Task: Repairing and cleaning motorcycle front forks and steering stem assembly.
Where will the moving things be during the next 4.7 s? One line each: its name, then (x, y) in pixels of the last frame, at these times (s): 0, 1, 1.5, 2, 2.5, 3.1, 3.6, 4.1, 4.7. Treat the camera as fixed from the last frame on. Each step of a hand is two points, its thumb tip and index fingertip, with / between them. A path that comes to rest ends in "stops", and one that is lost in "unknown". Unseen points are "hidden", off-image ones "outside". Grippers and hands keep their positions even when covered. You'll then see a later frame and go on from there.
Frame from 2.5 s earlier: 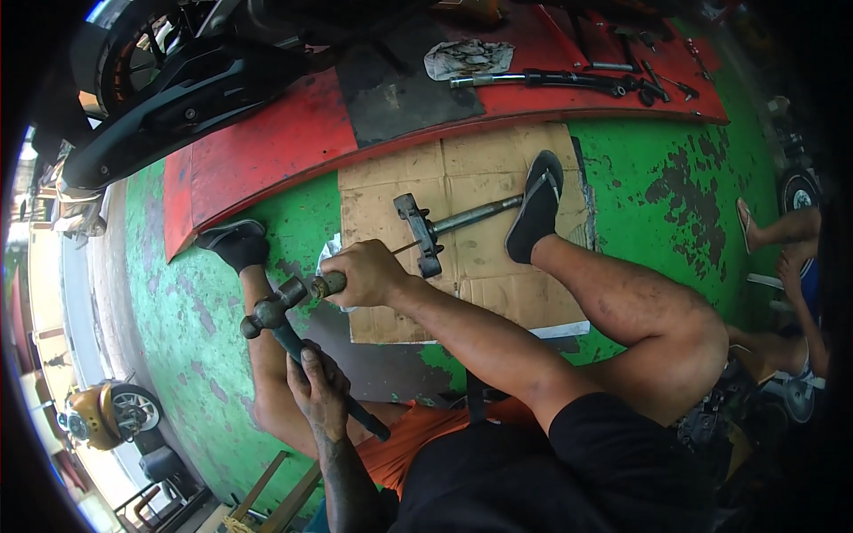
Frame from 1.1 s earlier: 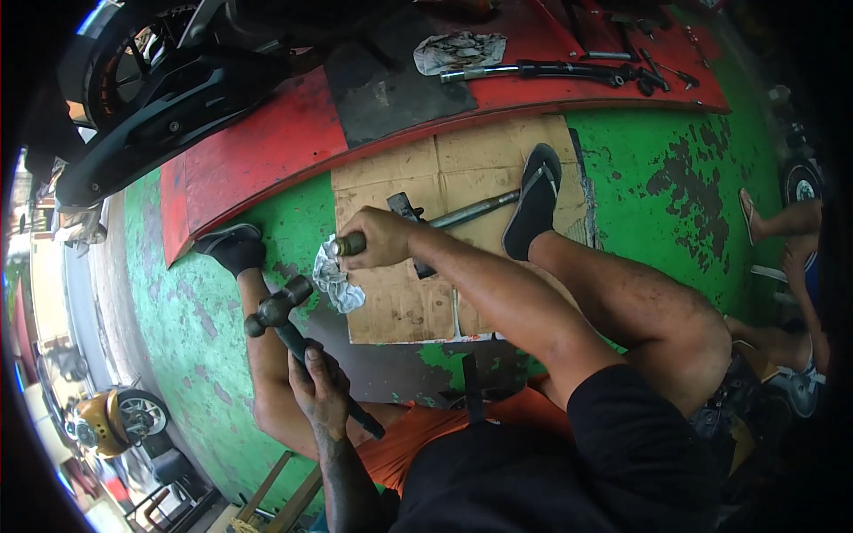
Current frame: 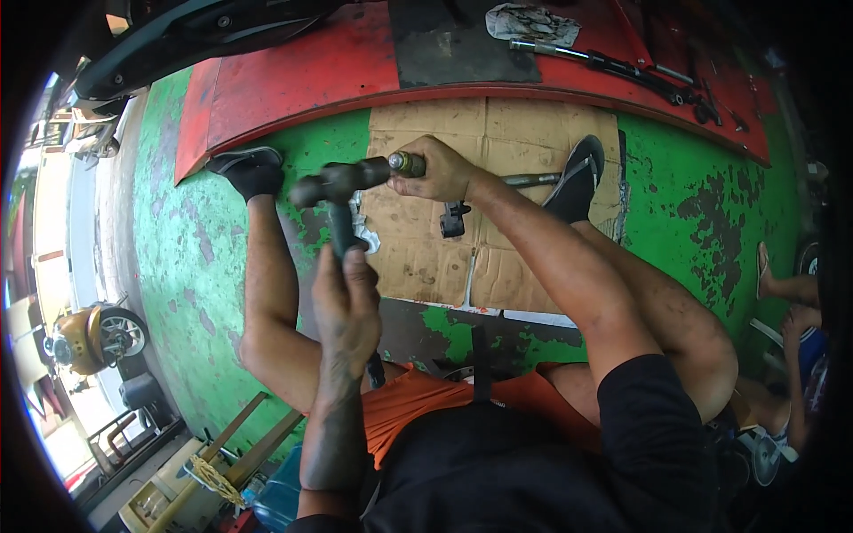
ball-peen hammer with dark handle: (345, 240) (348, 234) (252, 315) (304, 295) (342, 292) (332, 289) (172, 363) (265, 306) (293, 298)
screwdriver with yellow-green handle: (420, 169) (432, 163) (394, 245) (404, 241) (409, 217) (410, 214) (407, 213) (393, 226) (400, 216)
left hand: (350, 250)/(358, 257) (358, 251)/(350, 250) (259, 316)/(278, 324) (317, 300)/(325, 304) (354, 303)/(361, 308) (343, 299)/(353, 305) (177, 368)/(181, 340) (275, 312)/(284, 318) (301, 300)/(319, 310)
right hand: (392, 188)/(400, 184) (401, 190)/(412, 187) (374, 270)/(384, 256) (390, 260)/(395, 248) (389, 240)/(394, 226) (390, 239)/(394, 226) (387, 240)/(390, 226) (376, 251)/(380, 238) (382, 240)/(389, 226)

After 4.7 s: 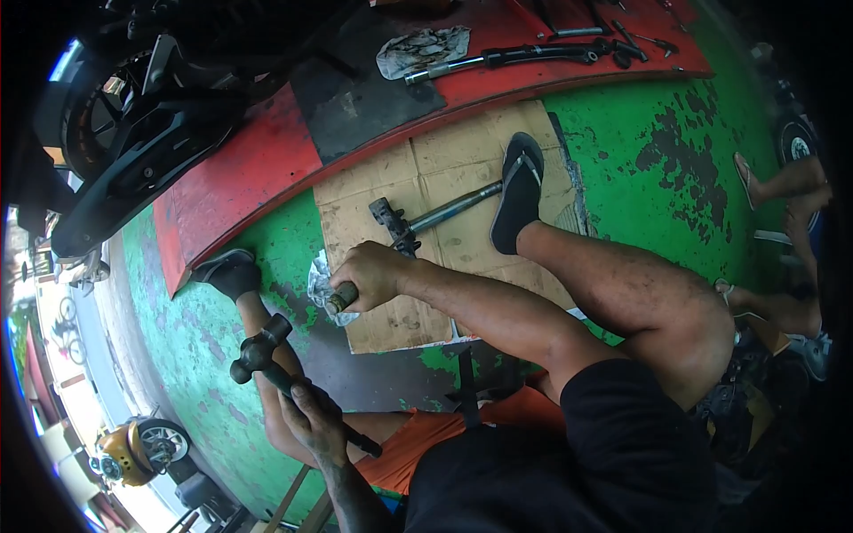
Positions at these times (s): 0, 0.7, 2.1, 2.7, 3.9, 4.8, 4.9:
ball-peen hammer with dark handle: (285, 384) (299, 373) (291, 389) (288, 396) (289, 384) (292, 390) (293, 391)
screwdriver with yellow-green handle: (359, 284) (365, 284) (376, 290) (343, 285) (341, 271) (355, 227) (355, 228)
left hand: (291, 384)/(311, 388) (312, 374)/(322, 374) (305, 389)/(313, 390) (299, 396)/(314, 398) (302, 383)/(309, 384) stops
right hand: (349, 310)/(352, 296) (356, 312)/(353, 297) (363, 316)/(367, 305) (334, 310)/(337, 297) (329, 292)/(331, 281) (335, 251)/(355, 240) (336, 252)/(355, 241)

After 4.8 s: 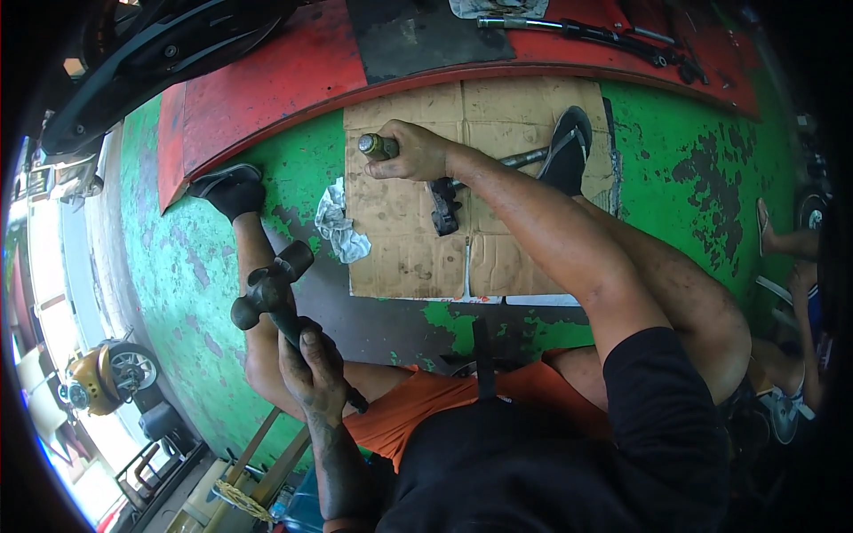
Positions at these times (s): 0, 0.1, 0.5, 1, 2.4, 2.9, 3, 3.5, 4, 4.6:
ball-peen hammer with dark handle: (291, 329) (292, 330) (294, 327) (282, 287) (256, 344) (277, 326) (287, 325) (334, 322) (326, 312) (276, 343)
screwdriver with yellow-green handle: (393, 155) (394, 156) (391, 160) (383, 152) (377, 246) (385, 240) (385, 240) (381, 232) (389, 214) (388, 240)
left hand: (304, 331)/(317, 325) (303, 329)/(317, 325) (310, 329)/(320, 327) (288, 295)/(300, 279) (257, 347)/(277, 346) (281, 328)/(299, 332) unknown
right hand: (366, 176)/(390, 169) (367, 178)/(390, 170) (364, 182)/(386, 176) (354, 177)/(378, 169) (370, 272)/(374, 258) (374, 264)/(378, 251) (375, 264)/(380, 251) (369, 257)/(371, 244) (376, 236)/(383, 226) (376, 267)/(384, 252)

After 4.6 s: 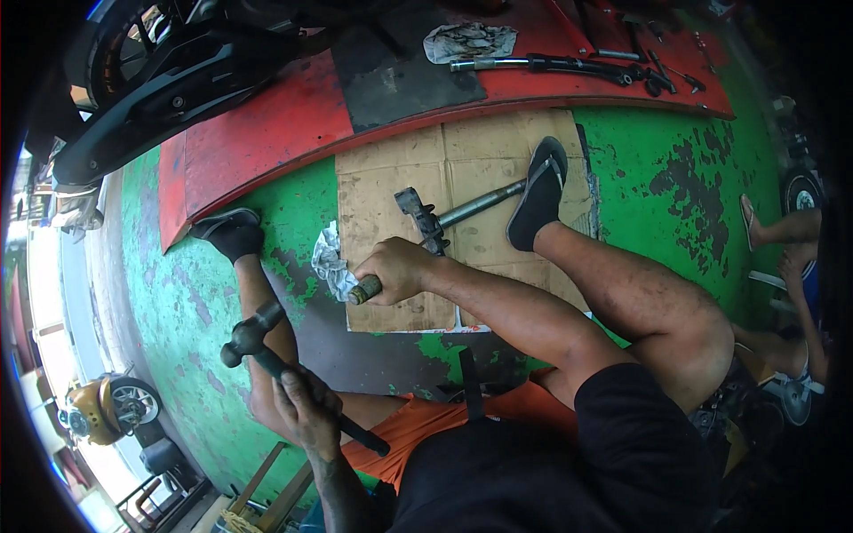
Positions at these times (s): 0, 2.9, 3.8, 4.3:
ball-peen hammer with dark handle: (280, 372) (307, 355) (316, 345) (302, 344)
screwdriver with yellow-green handle: (380, 277) (414, 161) (405, 238) (354, 222)
metal steering stem with fork clamp: (449, 219) (416, 194) (438, 172) (438, 172)
left hand: (282, 372)/(300, 371) (319, 359)/(332, 362) (325, 348)/(338, 354) (313, 345)/(325, 355)
right hand: (370, 303)/(377, 289) (426, 176)/(395, 166) (396, 247)/(397, 232) (336, 244)/(342, 225)

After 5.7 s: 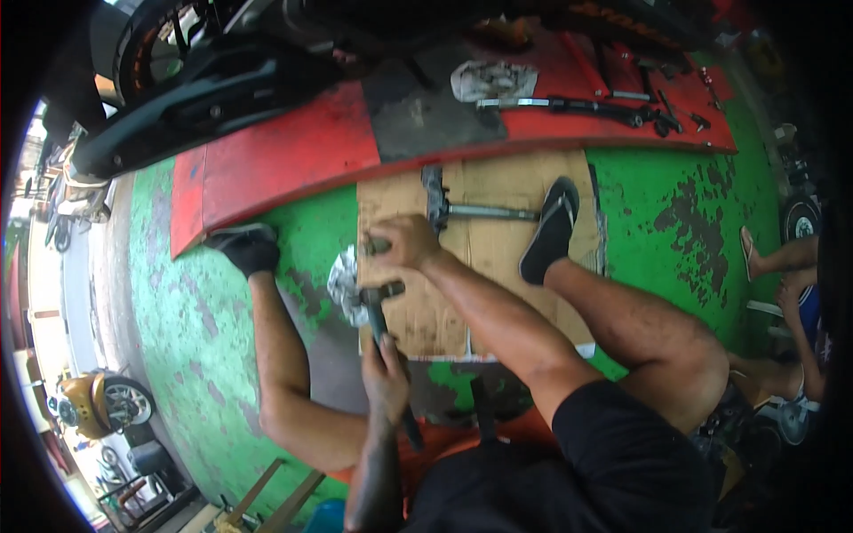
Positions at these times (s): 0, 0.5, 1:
ball-peen hammer with dark handle: (380, 333) (309, 368) (311, 360)
screwdriver with yellow-green handle: (388, 241) (381, 227) (408, 155)
left hand: (370, 346)/(374, 348) (317, 368)/(328, 369) (320, 364)/(331, 368)
right hand: (361, 250)/(362, 236) (353, 238)/(358, 224) (377, 161)/(395, 169)

